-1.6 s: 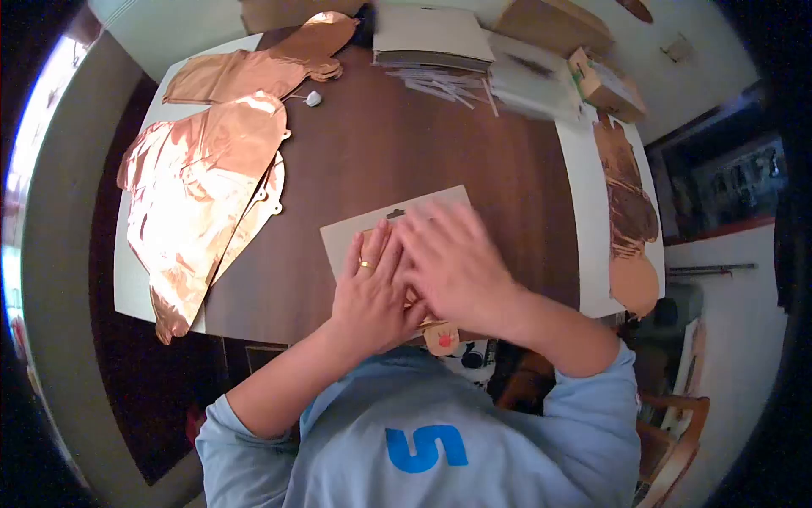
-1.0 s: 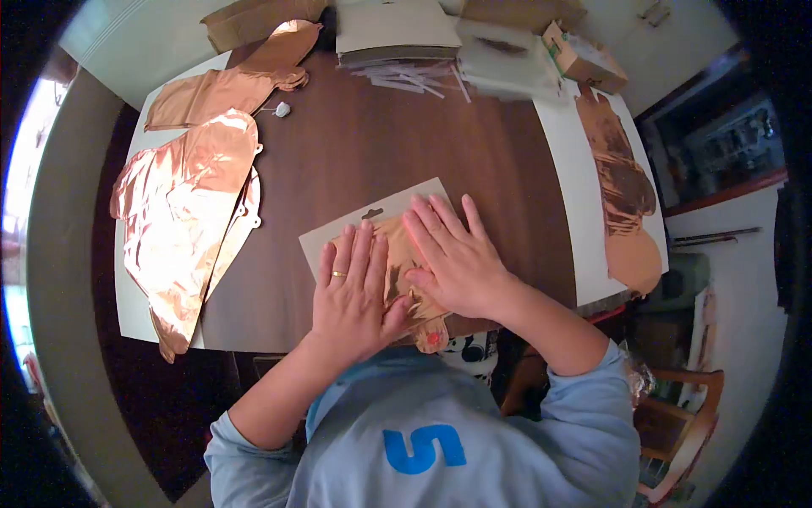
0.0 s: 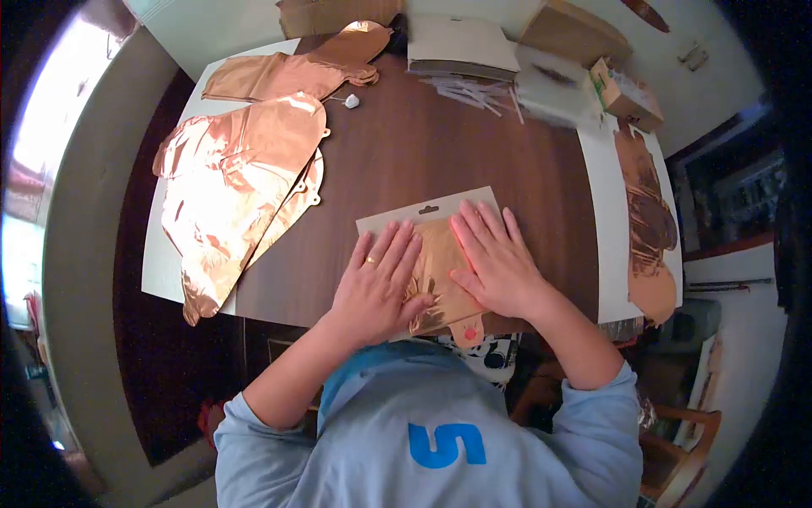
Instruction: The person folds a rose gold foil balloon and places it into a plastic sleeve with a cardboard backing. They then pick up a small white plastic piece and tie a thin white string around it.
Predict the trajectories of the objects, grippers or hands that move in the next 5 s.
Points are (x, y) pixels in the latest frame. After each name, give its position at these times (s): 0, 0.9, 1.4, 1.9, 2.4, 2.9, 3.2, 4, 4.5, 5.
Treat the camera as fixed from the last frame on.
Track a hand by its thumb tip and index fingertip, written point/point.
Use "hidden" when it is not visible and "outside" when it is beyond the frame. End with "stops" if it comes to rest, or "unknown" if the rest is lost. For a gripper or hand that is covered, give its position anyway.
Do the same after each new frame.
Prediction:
folded rose gold foil balloon: (436, 269) (436, 266) (449, 266) (446, 259) (459, 250) (455, 260) (450, 260) (450, 258) (454, 250) (457, 263)
small white plastic piece: (353, 102) (353, 102) (353, 102) (353, 102) (353, 102) (353, 102) (353, 102) (524, 213) hidden hidden
left hand: (429, 297)/(415, 237) (416, 332)/(433, 309) (416, 308)/(430, 270) (410, 271)/(421, 252) (412, 290)/(438, 262) (424, 295)/(439, 268) (419, 305)/(434, 269) (416, 297)/(433, 265) unknown
right hand: (456, 271)/(461, 217) (457, 271)/(463, 217) (508, 326)/(511, 297) (481, 307)/(475, 295) (467, 251)/(501, 204) (528, 154)/(525, 146) (473, 164)/(471, 160) (535, 219)/(537, 214) (452, 277)/(454, 258) (480, 304)/(473, 284)

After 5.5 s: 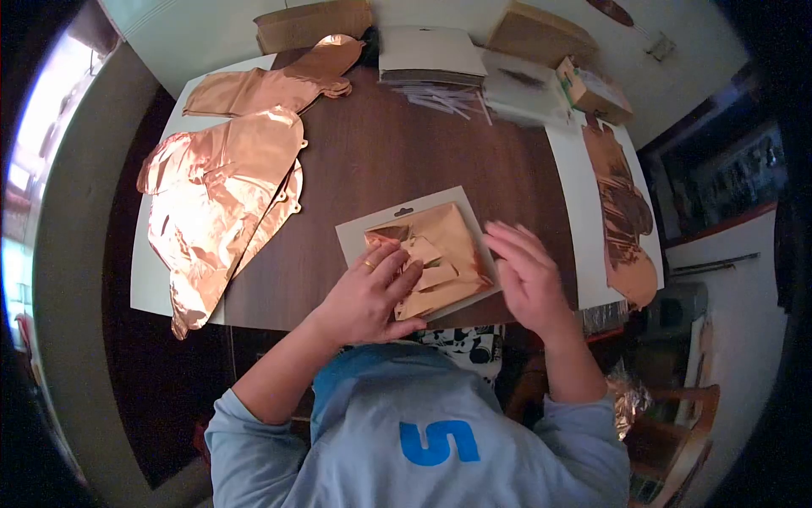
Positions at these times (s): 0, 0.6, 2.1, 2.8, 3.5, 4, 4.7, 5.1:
folded rose gold foil balloon: (429, 263) (426, 265) (426, 259) (411, 265) (411, 270) (409, 268) (418, 269) (417, 271)
left hand: (423, 325)/(420, 264) (444, 305)/(418, 228) (429, 283)/(411, 219) (374, 237)/(368, 220) (364, 239)/(351, 214) (372, 255)/(357, 227) (368, 236)/(361, 224) (366, 242)/(362, 218)
right hand: (505, 262)/(494, 237) (432, 253)/(437, 203) (422, 263)/(425, 212) (425, 259)/(426, 211) (421, 265)/(425, 213) (419, 264)/(424, 212) (417, 231)/(416, 204) (405, 227)/(411, 223)

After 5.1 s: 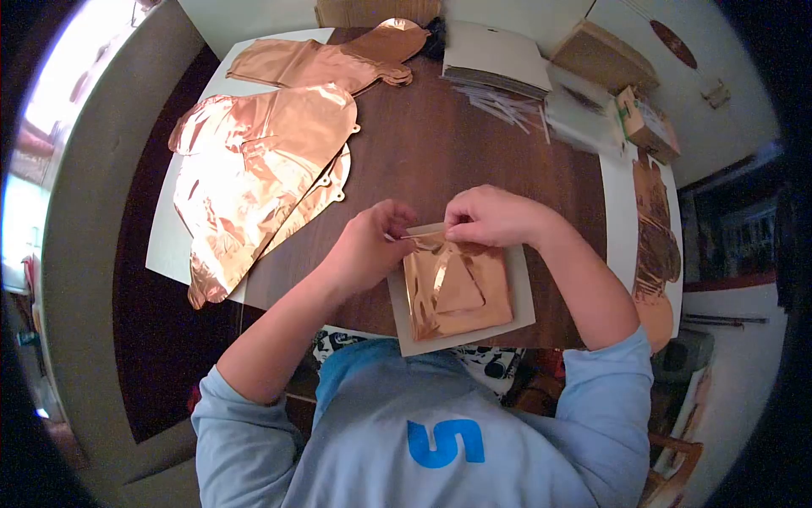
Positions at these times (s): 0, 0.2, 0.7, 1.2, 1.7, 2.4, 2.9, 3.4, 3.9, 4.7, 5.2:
folded rose gold foil balloon: (457, 284) (461, 293) (466, 293) (468, 286) (484, 254) (461, 280) (449, 285) (450, 285) (450, 292) (485, 330) (503, 324)
cardboard backing card with hang hole: (459, 284) (459, 284) (459, 284) (459, 284) (459, 284) (459, 284) (459, 284) (459, 284) (456, 285) (479, 328) (509, 320)
left hand: (410, 246)/(409, 220) (414, 254)/(411, 226) (430, 270)/(430, 232) (473, 322)/(448, 253) (470, 316)/(451, 251) (473, 322)/(449, 252) (407, 292)/(394, 229) (443, 312)/(434, 254) (448, 316)/(440, 244) (473, 354)/(479, 291) (490, 279)/(486, 263)
right hand: (452, 237)/(458, 233) (454, 244)/(462, 242) (459, 241)/(468, 241) (465, 233)/(474, 215) (447, 301)/(458, 245) (463, 301)/(478, 243) (461, 302)/(474, 243) (462, 302)/(473, 243) (462, 302)/(475, 244) (489, 360)/(475, 349) (516, 359)/(511, 340)

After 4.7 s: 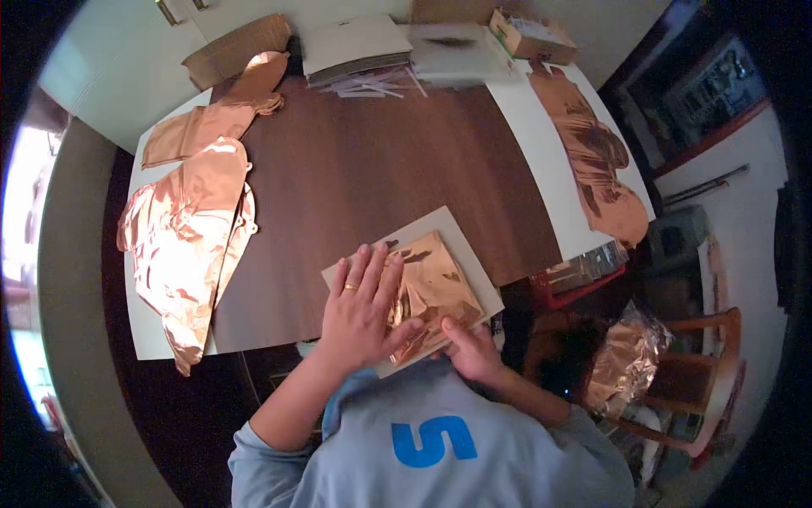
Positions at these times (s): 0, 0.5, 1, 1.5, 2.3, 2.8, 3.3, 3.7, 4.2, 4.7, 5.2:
folded rose gold foil balloon: (425, 292) (430, 277) (522, 197) (553, 188) (519, 292) (482, 314) (479, 331) (468, 350) (483, 312) (469, 295) (443, 294)
cardboard backing card with hang hole: (416, 292) (433, 274) (506, 211) (533, 202) (504, 290) (468, 313) (463, 328) (453, 344) (474, 307) (465, 287) (441, 283)
clear plastic sleeve with printed text: hidden hidden hidden (480, 56) (441, 178) (429, 184) (433, 196) (446, 200) (443, 211) (417, 213) (413, 212)
left hand: (419, 319)/(395, 257) (389, 241)/(387, 229) (453, 55)/(449, 51) (456, 53)/(452, 50) (428, 222)/(427, 199) (418, 225)/(413, 216) (413, 223)/(409, 221) (430, 231)/(425, 227) (437, 250)/(429, 245) (427, 264)/(421, 257) (343, 222)/(327, 198)
right hand: (446, 320)/(431, 315) (464, 307)/(454, 291) (544, 235)/(541, 212) (572, 227)/(567, 212) (552, 313)/(542, 280) (519, 329)/(502, 317) (521, 326)/(502, 321) (514, 342)/(492, 336) (521, 323)/(507, 308) (497, 323)/(486, 310) (477, 322)/(464, 316)

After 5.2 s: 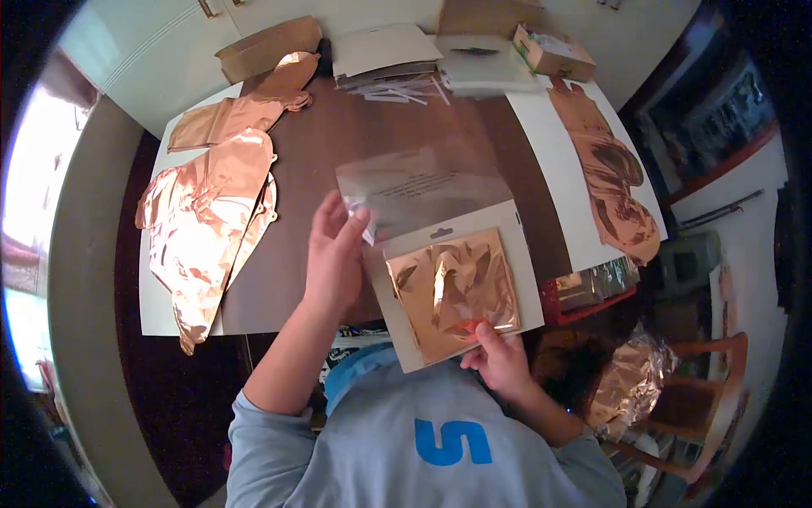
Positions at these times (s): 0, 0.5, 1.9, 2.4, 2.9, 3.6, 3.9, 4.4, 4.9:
folded rose gold foil balloon: (452, 292) (440, 306) (442, 270) (438, 258) (423, 255) (428, 246) (443, 240) (453, 251) (455, 255)
cardboard backing card with hang hole: (452, 284) (439, 297) (449, 268) (446, 259) (434, 255) (444, 248) (449, 240) stops
clear plastic sleeve with printed text: (429, 210) (404, 220) (416, 187) (414, 182) (413, 180) (416, 173) stops
left hand: (360, 213)/(347, 191) (381, 292)/(377, 268) (414, 220)/(421, 190) (401, 194)/(409, 182) (404, 284)/(393, 252) (387, 229)/(386, 224) (388, 224)/(389, 213) (394, 225)/(390, 215) (398, 241)/(395, 235)
right hand: (484, 324)/(472, 318) (468, 339)/(461, 329) (482, 312)/(463, 317) (481, 314)/(476, 323) (454, 250)/(449, 237) (419, 256)/(417, 227) (402, 251)/(407, 208) (423, 253)/(422, 214) (423, 256)/(420, 217)

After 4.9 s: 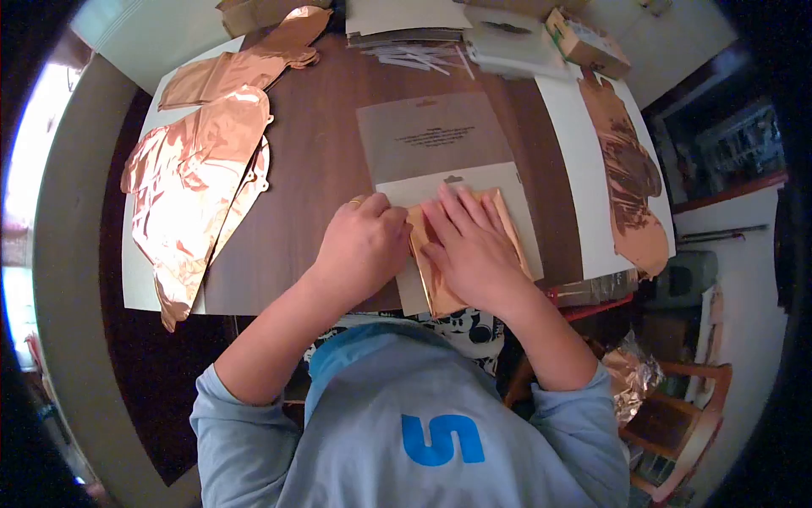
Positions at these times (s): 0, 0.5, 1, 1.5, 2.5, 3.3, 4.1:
folded rose gold foil balloon: (467, 250) (461, 253) (456, 249) (448, 246) (467, 236) (472, 272) (468, 256)
cardboard backing card with hang hole: (462, 237) (460, 238) (459, 234) (459, 234) (458, 229) (465, 260) (469, 249)
clear plastic sleeve with printed text: (436, 150) (439, 152) (440, 147) (440, 147) (440, 147) (439, 165) (421, 163)
left hand: (405, 229)/(402, 221) (397, 228)/(395, 210) (414, 245)/(425, 212) (401, 241)/(414, 211) (448, 276)/(450, 212) (451, 311)/(452, 249) (419, 226)/(420, 207)
right hand: (431, 247)/(432, 202) (420, 245)/(424, 201) (422, 239)/(426, 196) (449, 239)/(460, 191) (529, 249)/(532, 241) (483, 313)/(460, 303) (472, 290)/(458, 289)

